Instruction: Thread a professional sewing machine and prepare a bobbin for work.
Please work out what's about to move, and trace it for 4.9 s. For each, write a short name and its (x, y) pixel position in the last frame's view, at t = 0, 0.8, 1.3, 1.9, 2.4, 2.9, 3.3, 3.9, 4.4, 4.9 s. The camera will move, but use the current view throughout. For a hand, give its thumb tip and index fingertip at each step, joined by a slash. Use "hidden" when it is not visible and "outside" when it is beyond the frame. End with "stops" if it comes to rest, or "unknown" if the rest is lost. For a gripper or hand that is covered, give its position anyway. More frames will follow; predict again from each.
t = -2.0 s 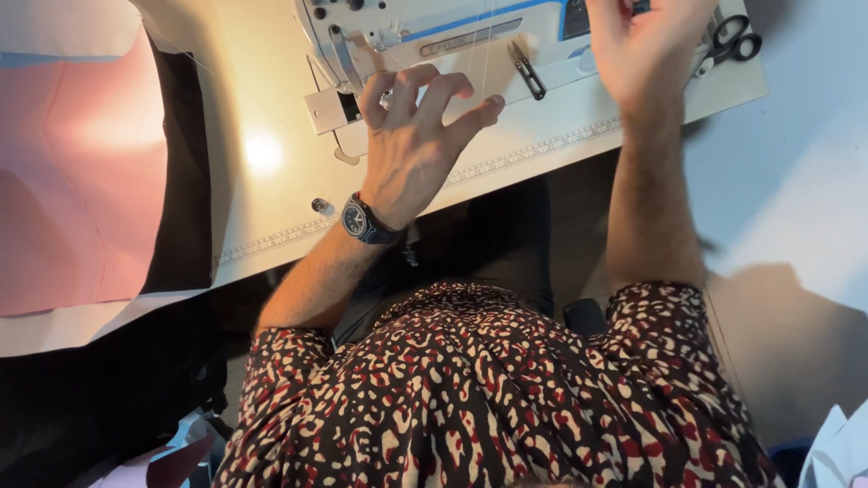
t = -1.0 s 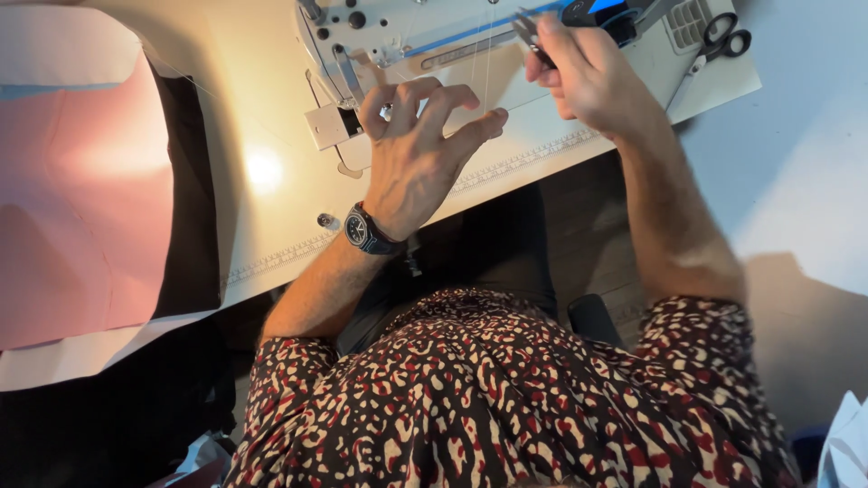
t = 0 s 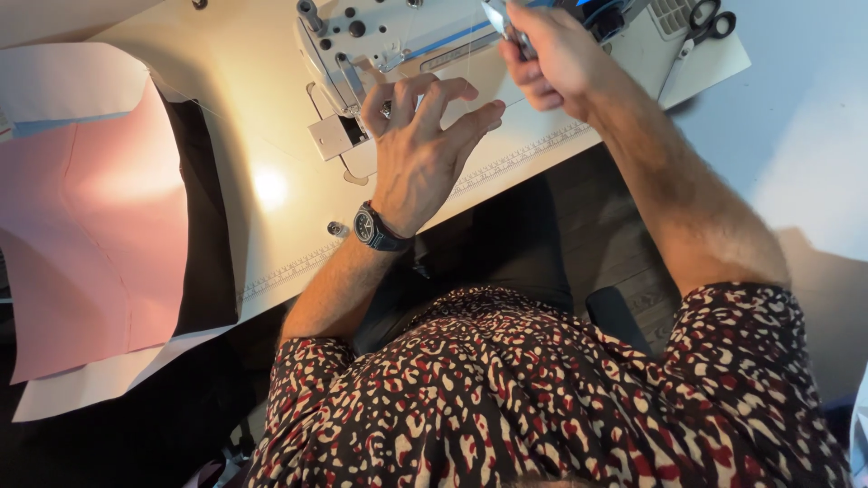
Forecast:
small black thread snips: (509, 30) (508, 99) stops
large black-handled scissors: (694, 37) (694, 37) (694, 37) (694, 37) (694, 37) (654, 43) (625, 47) (430, 107) (461, 36) (451, 19)
thin white thread: (472, 57) hidden hidden hidden hidden hidden hidden hidden (440, 61) (435, 56)
left hand: (483, 125)/(498, 109) (464, 122)/(477, 104) (463, 123)/(477, 105) (463, 120)/(471, 100) (446, 116)/(452, 94) (440, 120)/(458, 87) (443, 140)/(458, 120) (457, 162)/(461, 139) (435, 265)/(426, 252) (438, 269)/(427, 256)

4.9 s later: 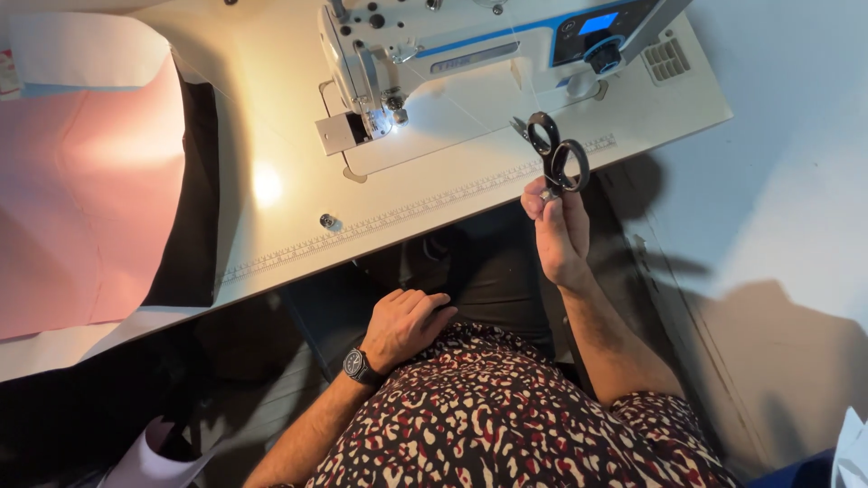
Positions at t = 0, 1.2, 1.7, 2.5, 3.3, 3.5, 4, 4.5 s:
large black-handled scissors: (556, 168) (593, 146) (596, 115) (577, 102) (552, 131) stops
thin white thread: (475, 117) (504, 118) (538, 47) (528, 53) (524, 54) (526, 55) (531, 55) (534, 56)
left hand: (452, 314)/(443, 301) (447, 308)/(439, 299) (521, 292)/(500, 284) (516, 173)/(499, 147) (505, 159)/(492, 124) (506, 161)/(499, 130) (513, 162)/(499, 131) (513, 166)/(501, 132)
right hand: (552, 207)/(534, 193) (558, 158)/(543, 151) (551, 150)/(532, 141) (549, 160)/(532, 142) (541, 165)/(526, 147) (541, 166)/(524, 149) (540, 165)/(524, 146) (540, 159)/(527, 141)

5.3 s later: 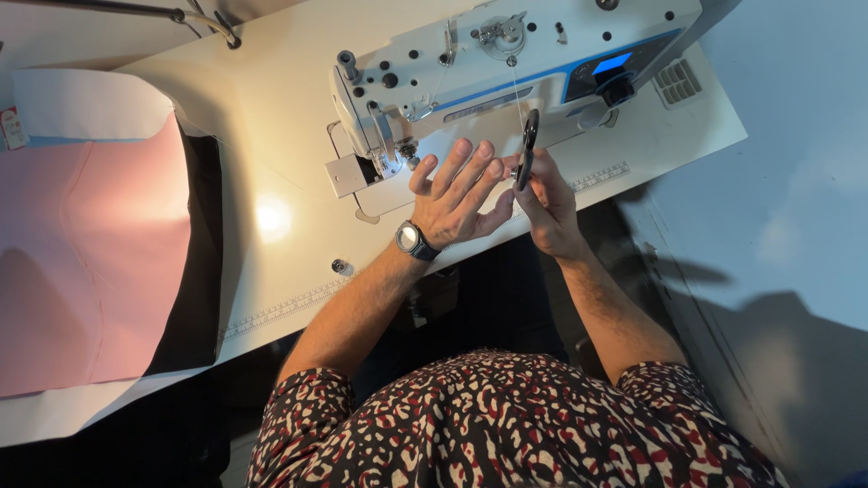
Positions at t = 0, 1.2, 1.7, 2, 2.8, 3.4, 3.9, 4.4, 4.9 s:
large black-handled scissors: (526, 156) (576, 133) (601, 136) (601, 133) (599, 132) (602, 134) (609, 142) (623, 149) (625, 160)
thin white thread: (517, 95) (537, 70) (552, 76) (553, 75) (551, 75) (550, 78) (562, 81) (574, 95) (574, 99)
left hand: (508, 189)/(493, 157) (527, 210)/(498, 170) (525, 210)/(494, 166) (526, 209)/(495, 162) stops
right hand: (517, 188)/(509, 168) (567, 169)/(539, 147) (600, 164)/(558, 150) (601, 164)/(558, 157) (597, 162)/(559, 149) (601, 161)/(562, 153) (614, 160)/(569, 175) (633, 165)/(583, 180) (638, 168)/(583, 185)

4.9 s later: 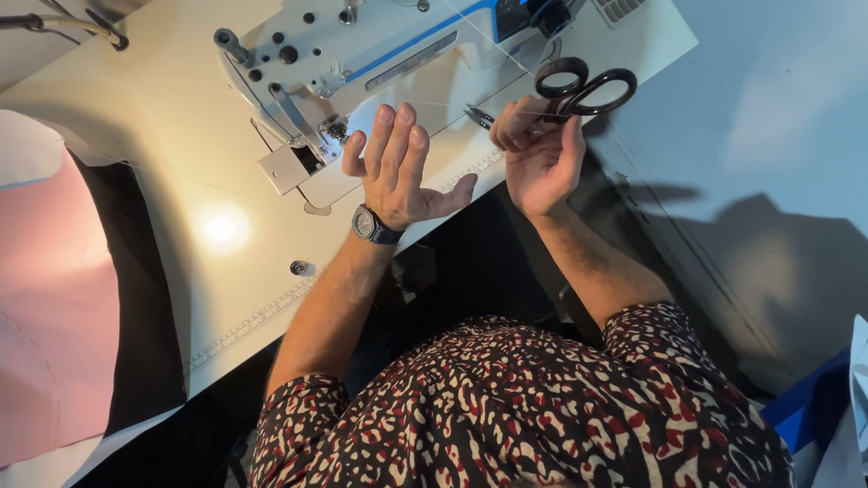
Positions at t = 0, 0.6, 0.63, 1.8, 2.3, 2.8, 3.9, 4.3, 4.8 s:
large black-handled scissors: (564, 107) (558, 118) (558, 116) (524, 99) (532, 100) (526, 97) (542, 105) (554, 97) (569, 93)
thin white thread: (499, 47) (489, 47) (488, 45) (461, 102) (467, 102) hidden (477, 37) (484, 34) (493, 33)
right hand: (578, 113)/(526, 141) (568, 133)/(528, 143) (568, 132)/(529, 142) (536, 112)/(498, 131) (547, 115)/(507, 132) (538, 112)/(499, 125) (552, 116)/(516, 133) (564, 111)/(525, 127) (577, 111)/(535, 125)

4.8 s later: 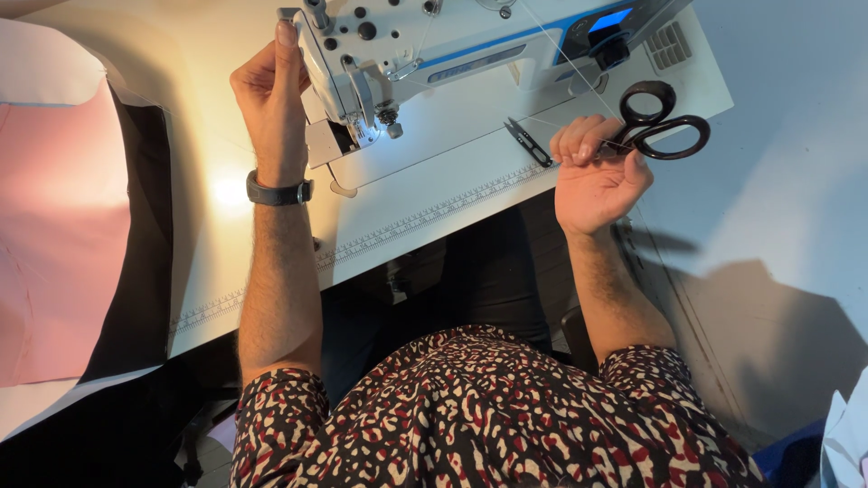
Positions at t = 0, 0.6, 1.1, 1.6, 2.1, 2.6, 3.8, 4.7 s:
left hand: (281, 38)/(307, 87) (284, 40)/(310, 83) (285, 38)/(303, 90) (284, 42)/(308, 89) (283, 43)/(311, 87) (287, 44)/(309, 91) (289, 48)/(312, 94) (297, 70)/(309, 95)

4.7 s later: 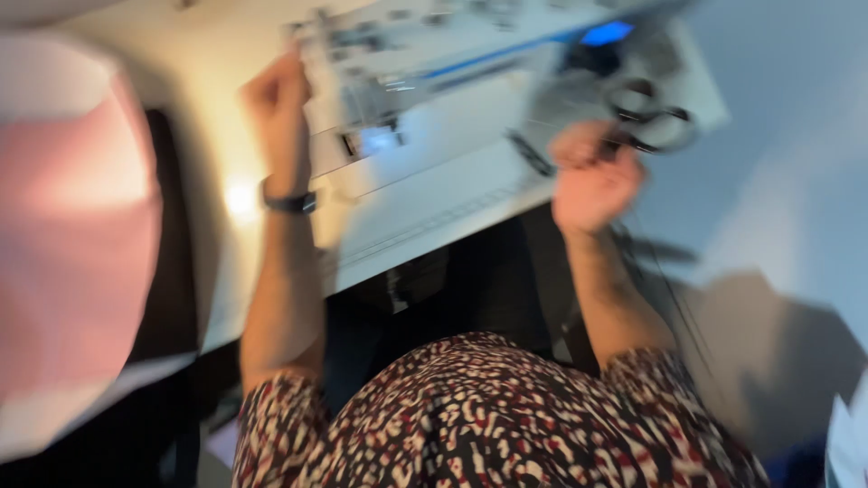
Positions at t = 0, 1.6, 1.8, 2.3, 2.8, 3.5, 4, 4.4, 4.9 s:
large black-handled scissors: (627, 130) (672, 113) (642, 120) (652, 129) (652, 130) (643, 134) (644, 133) (642, 135) (643, 145)
right hand: (641, 146)/(601, 152) (687, 131)/(624, 145) (659, 137)/(606, 141) (665, 145)/(618, 152) (663, 144)/(616, 152) (656, 147)/(610, 157) (656, 147)/(610, 156) (653, 151)/(606, 158) (646, 167)/(605, 158)

